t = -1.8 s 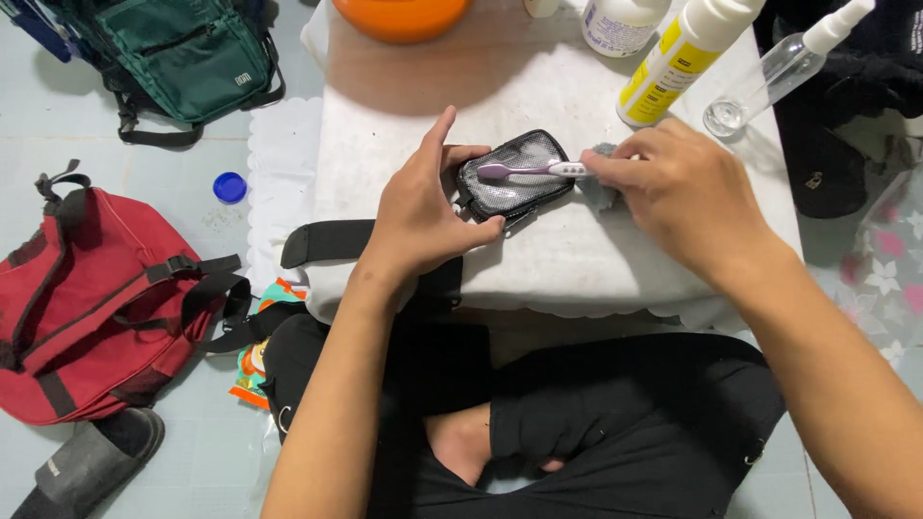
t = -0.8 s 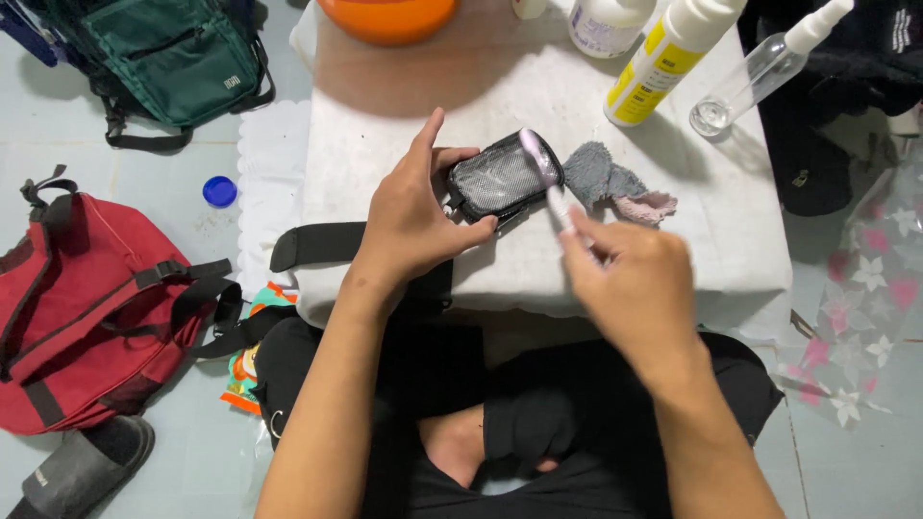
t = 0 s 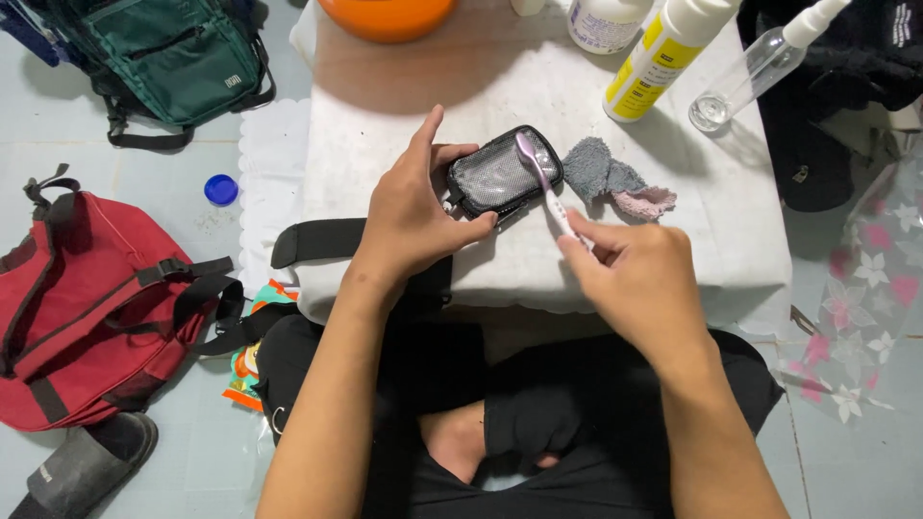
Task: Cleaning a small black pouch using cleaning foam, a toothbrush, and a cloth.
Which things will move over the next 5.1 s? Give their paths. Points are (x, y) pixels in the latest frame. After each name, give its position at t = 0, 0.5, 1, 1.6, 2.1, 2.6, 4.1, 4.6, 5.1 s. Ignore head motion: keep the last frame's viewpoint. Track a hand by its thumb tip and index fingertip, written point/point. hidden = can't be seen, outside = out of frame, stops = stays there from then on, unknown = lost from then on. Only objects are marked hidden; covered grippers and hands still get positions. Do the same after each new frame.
purple and white toothbrush: (557, 212) (528, 240) (511, 246) (576, 210) (542, 242) (532, 248) (578, 212) (538, 253) (602, 228)
right hand: (552, 254)/(554, 221) (538, 274)/(535, 242) (538, 277)/(533, 243) (584, 252)/(583, 219) (571, 269)/(563, 238) (564, 284)/(554, 247) (598, 250)/(599, 217) (568, 290)/(563, 255) (615, 264)/(612, 239)

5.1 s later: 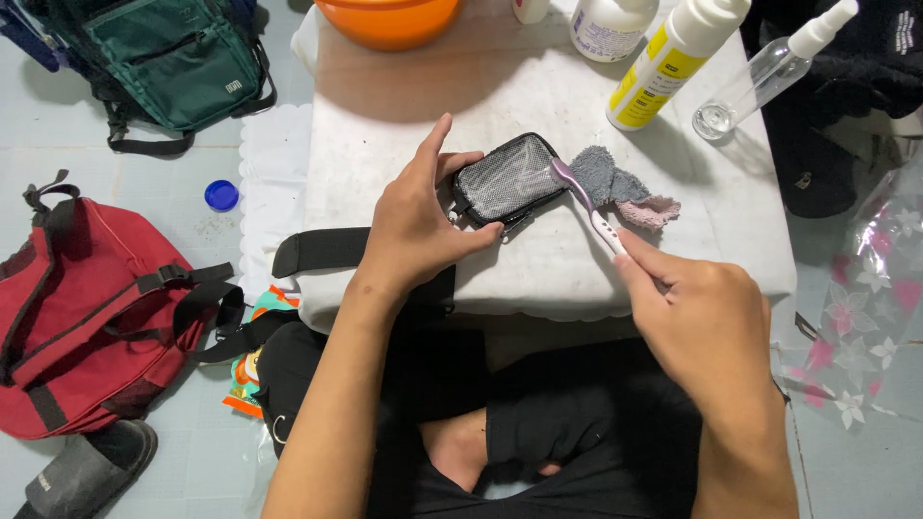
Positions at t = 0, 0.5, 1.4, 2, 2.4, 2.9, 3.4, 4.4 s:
purple and white toothbrush: (604, 229) (546, 258) (550, 259) (557, 254) (547, 247) (532, 261) (562, 220) (555, 238)
right hand: (618, 265)/(614, 239) (588, 285)/(583, 258) (595, 284)/(594, 254) (590, 280)/(588, 253) (584, 270)/(585, 249) (569, 280)/(564, 253) (577, 262)/(575, 235) (582, 264)/(581, 234)

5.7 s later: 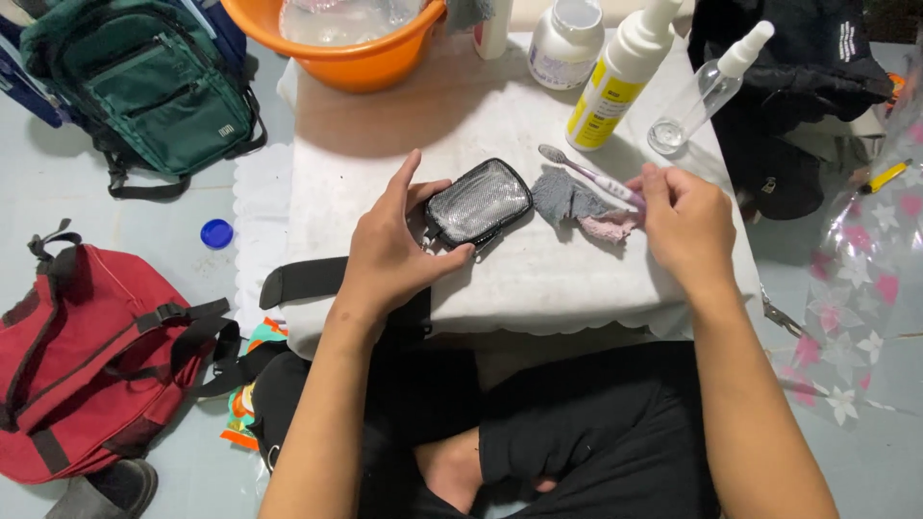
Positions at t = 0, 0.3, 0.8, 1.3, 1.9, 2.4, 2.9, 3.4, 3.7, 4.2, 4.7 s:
purple and white toothbrush: (606, 183) (600, 165) (607, 165) (610, 166) (610, 167) (551, 243) (494, 272) (543, 227) (533, 234) (523, 258) (509, 266)
grey and pink cloth: (581, 206) (581, 206) (601, 210) outside outside stops
left hand: (467, 257)/(417, 153) (469, 262)/(419, 156) (590, 221)/(613, 220) outside (458, 190)/(422, 112) (475, 263)/(417, 174) stops
right hand: (645, 172)/(634, 193) (616, 193)/(627, 174) (627, 193)/(634, 179) (649, 182)/(644, 177) (627, 191)/(620, 177) (570, 268)/(558, 240) (532, 293)/(517, 266) (558, 262)/(549, 237) (547, 271)/(536, 245) (557, 284)/(537, 255) (552, 286)/(534, 258)

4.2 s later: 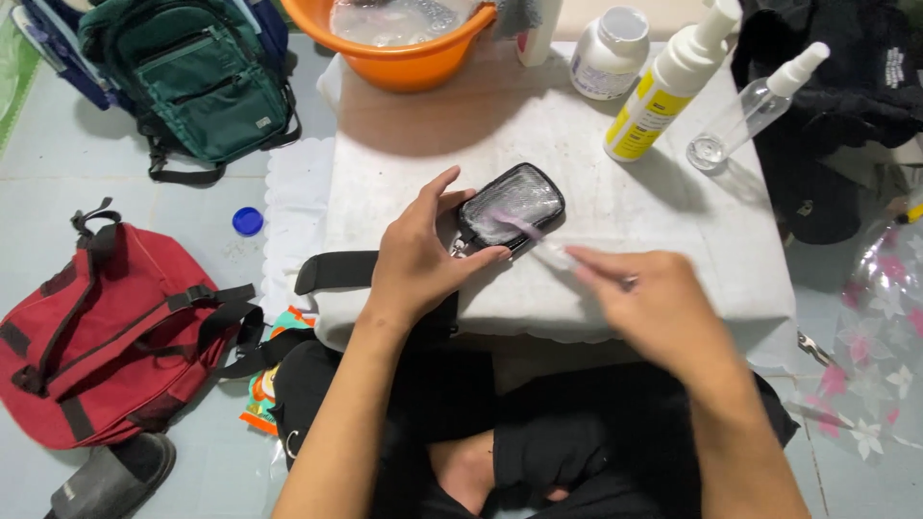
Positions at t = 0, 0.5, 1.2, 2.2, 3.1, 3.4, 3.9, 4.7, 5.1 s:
purple and white toothbrush: (555, 254) (541, 260) (555, 239) (576, 208) (574, 227) (560, 229) (563, 218) (636, 183) (640, 177)
small black pouch: (511, 209) (512, 202) (522, 183) (519, 193) (518, 194) (519, 193) (518, 194) (525, 177) (533, 189)
left hand: (505, 257)/(458, 169) (506, 256)/(455, 165) (517, 239)/(464, 143) (514, 243)/(461, 150) (511, 244)/(464, 150) (513, 243)/(464, 149) (512, 244)/(461, 149) (510, 212)/(464, 108) (396, 2)/outside
right hand: (588, 281)/(570, 252) (584, 283)/(567, 254) (596, 263)/(579, 236) (606, 239)/(586, 213) (598, 264)/(584, 241) (593, 262)/(571, 236) (583, 259)/(566, 235) (645, 209)/(644, 203) (666, 183)/(645, 182)

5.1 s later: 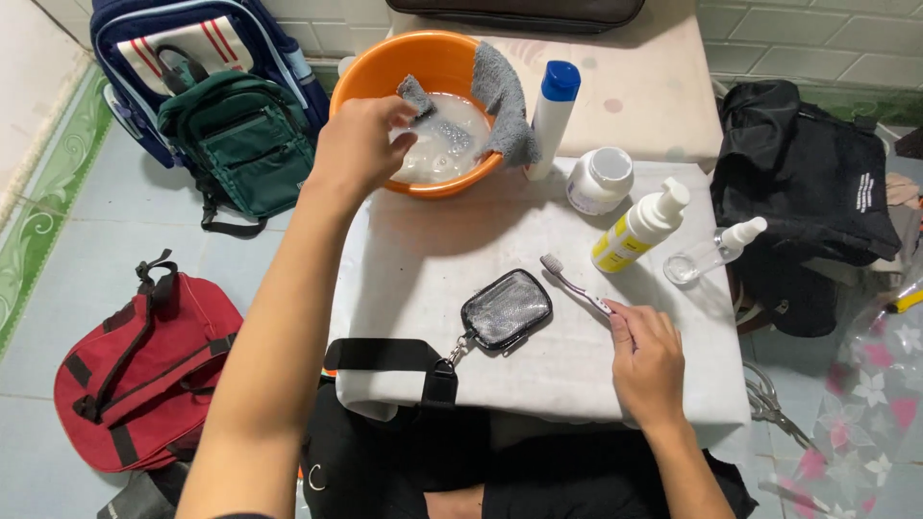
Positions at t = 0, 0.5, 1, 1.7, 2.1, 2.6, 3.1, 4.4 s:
purple and white toothbrush: (596, 301) (589, 302) (589, 302) (586, 306) (578, 300) hidden hidden (573, 316)
grey and pink cloth: (412, 98) (417, 102) (424, 124) (426, 129) (420, 121) (409, 112) (417, 126) (409, 106)
left hand: (409, 143)/(412, 123) (406, 169)/(412, 150) (399, 84)/(417, 46) (399, 57)/(408, 29) (396, 60)/(407, 33) (415, 68)/(420, 51) (404, 103)/(396, 82) (413, 115)/(423, 96)
right hand: (614, 311)/(601, 303) (600, 312)/(600, 306) (603, 321)/(606, 306) (597, 325)/(604, 307) (560, 320)/(565, 299) (394, 117)/(404, 84) (416, 54)/(413, 95) (426, 154)/(414, 124)

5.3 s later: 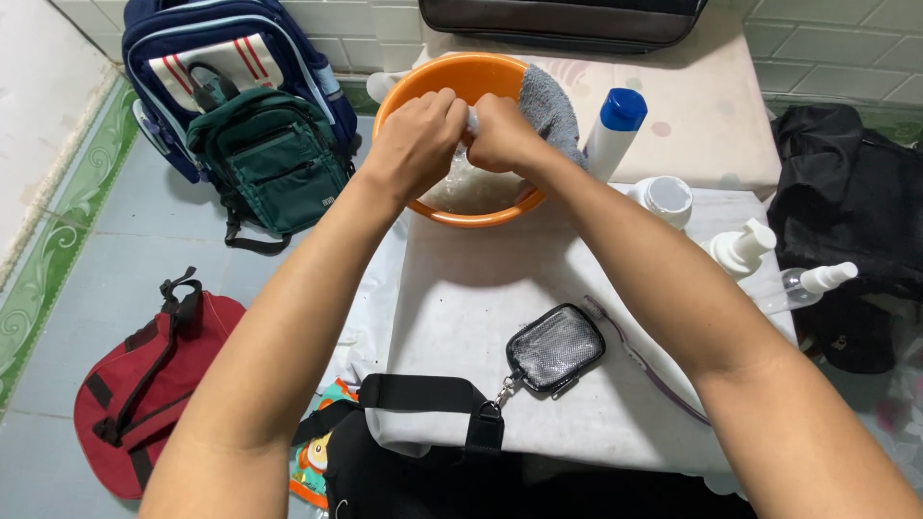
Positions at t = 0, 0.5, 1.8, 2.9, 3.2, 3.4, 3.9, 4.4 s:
grey and pink cloth: (470, 124) (458, 113) (474, 123) (498, 85) (490, 90) (483, 112) (499, 92) (514, 220)
left hand: (453, 125)/(454, 123) (455, 101)/(453, 127) (477, 109)/(461, 113) (370, 63)/(457, 72) (376, 80)/(504, 70) (385, 84)/(491, 106) (456, 98)/(492, 66) (549, 147)/(551, 143)
right hand: (477, 151)/(483, 145) (466, 116)/(469, 120) (476, 133)/(481, 146) (496, 103)/(497, 61) (504, 105)/(485, 80) (492, 134)/(473, 121) (496, 105)/(495, 107) (527, 230)/(518, 231)

